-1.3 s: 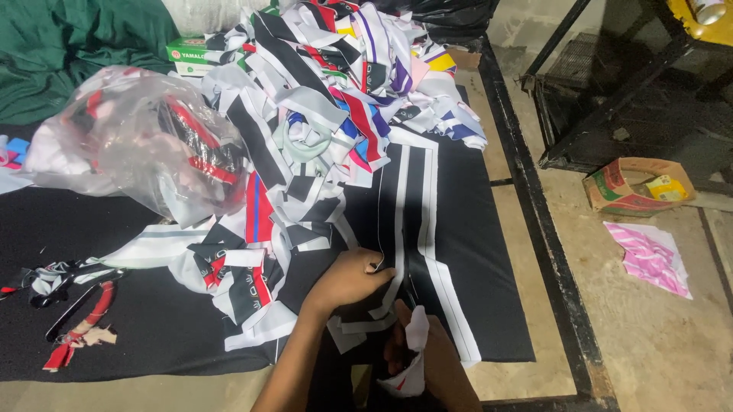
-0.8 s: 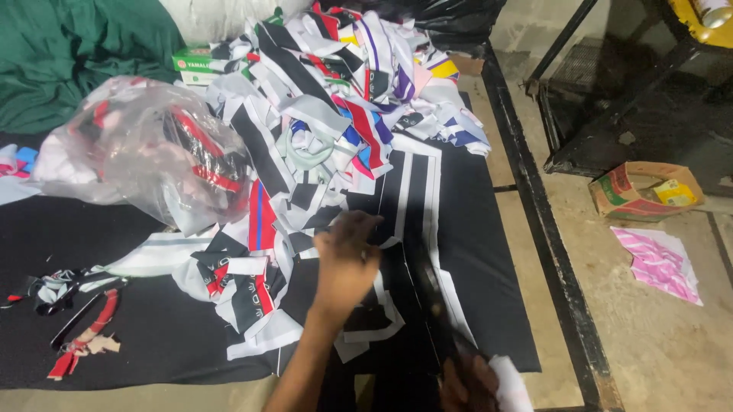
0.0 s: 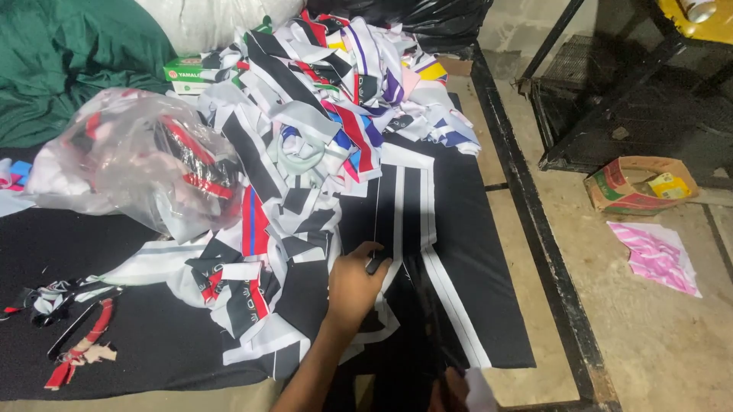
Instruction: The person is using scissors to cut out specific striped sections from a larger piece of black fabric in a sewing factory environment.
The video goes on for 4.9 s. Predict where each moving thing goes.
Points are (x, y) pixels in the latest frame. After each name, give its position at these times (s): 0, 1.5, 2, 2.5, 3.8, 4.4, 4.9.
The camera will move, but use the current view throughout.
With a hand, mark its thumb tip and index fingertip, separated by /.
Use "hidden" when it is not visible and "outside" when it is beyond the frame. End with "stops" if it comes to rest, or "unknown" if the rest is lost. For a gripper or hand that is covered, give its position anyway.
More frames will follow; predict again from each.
large black scissors with cloth-wrapped handle: (440, 341) (417, 320) (415, 311) (412, 302) (476, 264) (512, 277) (445, 318)
left hand: (389, 259)/(379, 247) (392, 263)/(392, 264) (391, 265)/(392, 267) (393, 269)/(393, 270) (375, 256)/(376, 249) (389, 254)/(382, 264) (393, 263)/(376, 237)
right hand: (452, 367)/(444, 387) (400, 318)/(400, 370) (407, 311)/(400, 359) (406, 308)/(400, 361) (461, 293)/(453, 322) (491, 289)/(473, 327) (445, 338)/(440, 375)

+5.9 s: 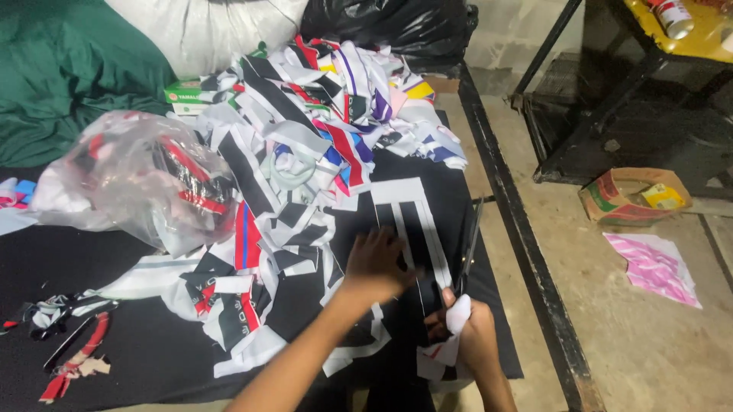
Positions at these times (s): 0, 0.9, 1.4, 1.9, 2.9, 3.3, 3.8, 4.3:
large black scissors with cloth-wrapped handle: (464, 272) (447, 340) (440, 367) (438, 358) (445, 358) (441, 354) (444, 348) (443, 340)
black fabric strip with white striped border: (429, 265) (427, 280) stops
black and white fabric offcut: (380, 302) (391, 304) (395, 310) stops
left hand: (416, 271)/(399, 246) (398, 298)/(399, 289) (397, 304)/(404, 303) (397, 303)/(407, 300) (397, 304)/(406, 302) stops

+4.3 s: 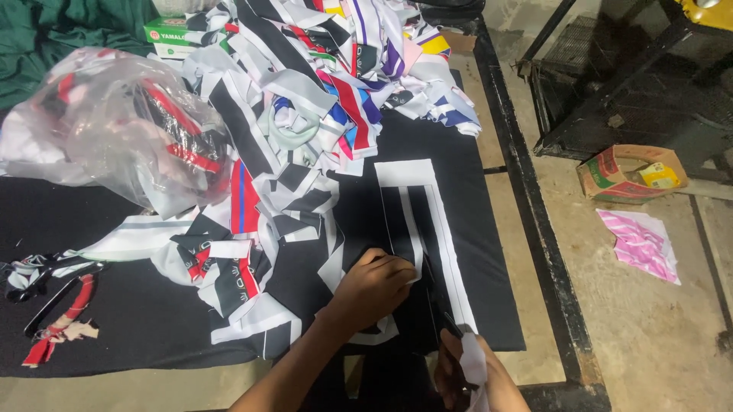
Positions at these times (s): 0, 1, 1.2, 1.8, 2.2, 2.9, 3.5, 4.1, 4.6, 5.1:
large black scissors with cloth-wrapped handle: (446, 312) (442, 303) (441, 296) (441, 300) (440, 295) (436, 288) (431, 285) (431, 279) (429, 275) (429, 273)
left hand: (406, 280)/(413, 280) (408, 286)/(413, 286) (408, 284)/(414, 285) (416, 285)/(411, 250) (415, 285)/(413, 252) (413, 285)/(411, 254) stops
right hand: (453, 345)/(446, 357) (456, 321)/(445, 334) (470, 325)/(450, 323) (455, 343)/(451, 318) (449, 352)/(450, 317) (436, 322)/(439, 342) (426, 306)/(444, 354) (426, 302)/(440, 348) (425, 297)/(440, 345) (425, 294)/(437, 341)

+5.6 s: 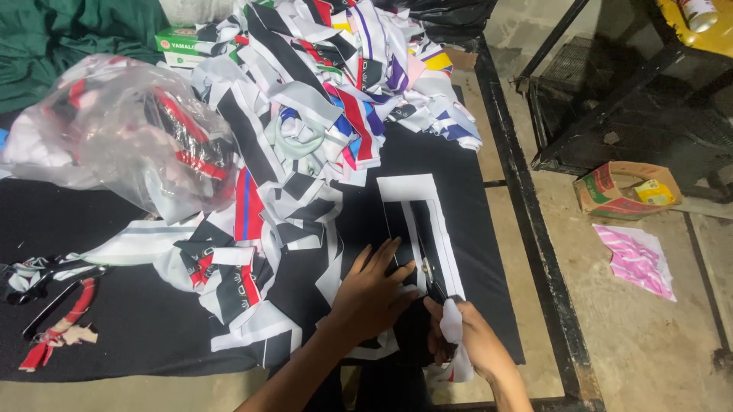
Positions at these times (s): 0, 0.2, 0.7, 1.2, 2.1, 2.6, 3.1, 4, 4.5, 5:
large black scissors with cloth-wrapped handle: (429, 277) (427, 273) (428, 269) (428, 267) (427, 258) (426, 252) (425, 247) (422, 240) (422, 234) (420, 227)
right hand: (425, 299)/(434, 347) (424, 298)/(437, 340) (422, 292)/(433, 336) (426, 292)/(444, 326) (422, 279)/(441, 315) (420, 274)/(441, 315) (417, 268)/(427, 313) (412, 259)/(431, 296) (411, 253)/(425, 296) (414, 256)/(421, 292)

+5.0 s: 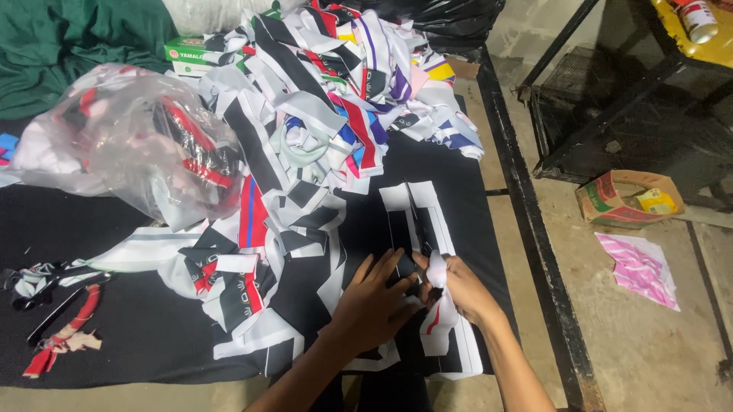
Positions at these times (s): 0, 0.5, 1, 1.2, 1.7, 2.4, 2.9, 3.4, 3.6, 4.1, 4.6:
large black scissors with cloth-wrapped handle: (423, 236) (420, 227) (417, 221) (421, 219) (451, 222) (482, 218) (488, 213) (493, 213) (497, 217) (473, 219) (478, 220)
black fabric strip with white striped border: (447, 275) (447, 275) (447, 275) (447, 275) (447, 275) (447, 275) (447, 275) (446, 279) (447, 276) (393, 267) (407, 297)
black and white fabric offcut: (403, 294) (403, 294) (403, 294) (395, 287) (319, 267) (308, 235) (298, 181) (290, 162) stops
left hand: (415, 310)/(417, 279) (413, 307)/(416, 282) (410, 311)/(413, 283) (397, 289)/(398, 285) (307, 226)/(297, 200) (269, 245)/(268, 224) (314, 205)/(278, 204) (439, 248)/(440, 223) (453, 252)/(447, 219) (373, 201)/(359, 167) (401, 283)/(410, 252)
right hand: (416, 264)/(423, 300) (421, 267)/(423, 285) (419, 262)/(417, 274) (422, 242)/(427, 266) (457, 230)/(441, 260) (464, 231)/(454, 260) (464, 232)/(448, 263) (469, 228)/(445, 262) (475, 228)/(445, 259) (452, 236)/(430, 262) (464, 230)/(446, 259)

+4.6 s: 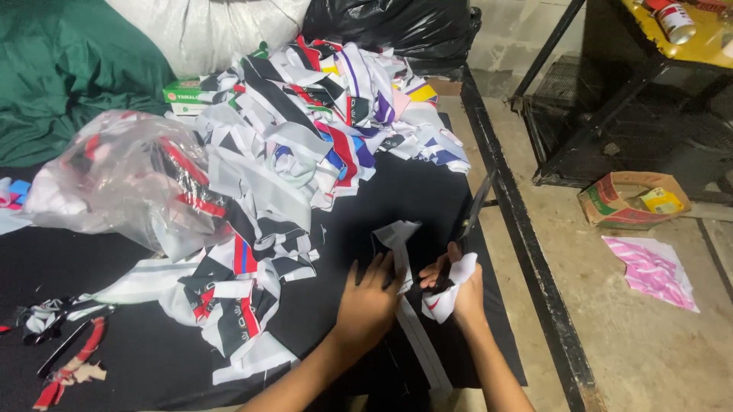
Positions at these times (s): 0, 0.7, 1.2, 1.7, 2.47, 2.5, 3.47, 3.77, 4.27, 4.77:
large black scissors with cloth-wrapped handle: (465, 231) (473, 229) (472, 231) (472, 230) (471, 230) (472, 230) (473, 235) (468, 228) (466, 225) (486, 238)
black fabric strip with white striped border: (401, 311) (411, 361) (390, 301) (315, 237) (312, 199) (312, 199) (312, 199) hidden hidden hidden
white fabric piece with red, blue and purple panels: (339, 154) (339, 154) (339, 154) (339, 154) (339, 154) (339, 154) (339, 154) (339, 154) (347, 155) (399, 224)
left hand: (395, 297)/(402, 266) (428, 371)/(428, 377) (352, 252)/(361, 251) (342, 333)/(353, 257) (396, 260)/(396, 247) (392, 245)/(380, 220) (369, 237)/(365, 219) (346, 190)/(324, 151) (332, 178)/(319, 158) (414, 258)/(404, 236)
right hand: (452, 241)/(437, 271) (461, 242)/(447, 267) (459, 242)/(443, 263) (458, 242)/(444, 264) (459, 241)/(446, 262) (460, 241)/(445, 261) (474, 245)/(456, 262) (469, 256)/(442, 259) (462, 256)/(440, 259) (470, 244)/(452, 257)

